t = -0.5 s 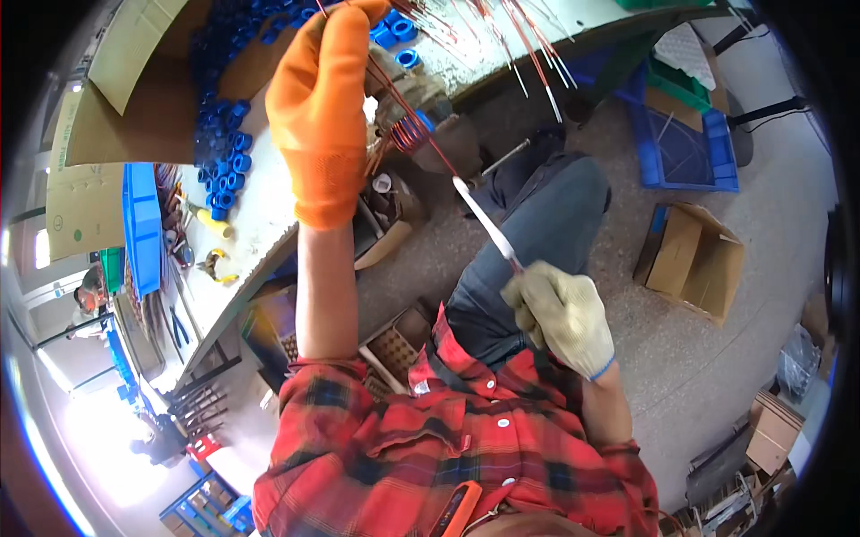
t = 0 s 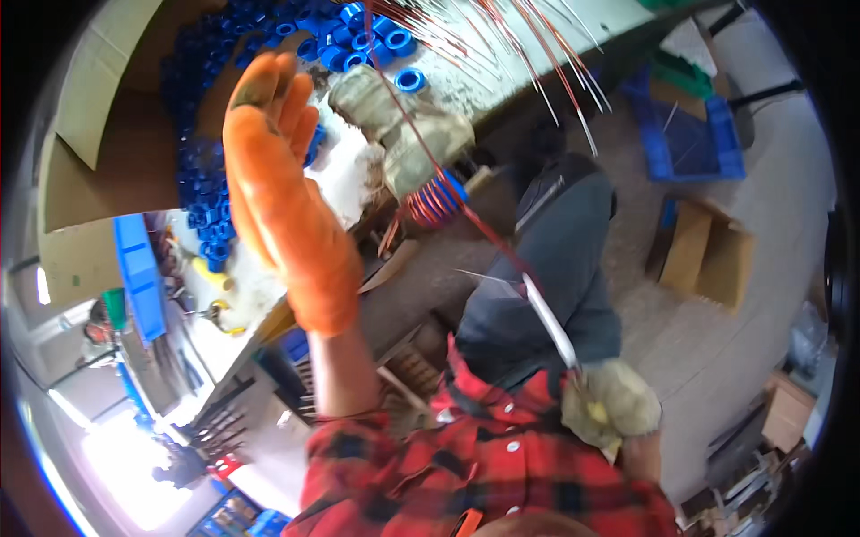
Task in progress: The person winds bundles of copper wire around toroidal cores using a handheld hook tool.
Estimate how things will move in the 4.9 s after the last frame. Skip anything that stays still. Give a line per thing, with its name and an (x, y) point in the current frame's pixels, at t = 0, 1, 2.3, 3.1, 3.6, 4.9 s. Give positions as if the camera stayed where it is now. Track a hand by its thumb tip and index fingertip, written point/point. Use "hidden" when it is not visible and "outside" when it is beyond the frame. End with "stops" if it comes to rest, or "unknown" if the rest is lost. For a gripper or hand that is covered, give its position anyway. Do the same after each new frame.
hook tool with white shaft: (562, 342) (571, 347) (559, 167) (608, 173) (552, 154) (621, 311)
blue toroidal core wound with copper wire: (437, 199) (482, 209) (431, 241) (437, 188) (442, 182) hidden
left hand: (240, 112)/(284, 54) (452, 242)/(466, 143) (379, 245)/(398, 189) (448, 221)/(420, 201) (393, 267)/(312, 207) unknown
right hand: (575, 370)/(568, 400) (597, 368)/(592, 397) (486, 253)/(504, 218) (515, 245)/(517, 227) (521, 213)/(548, 186) (607, 373)/(608, 376)

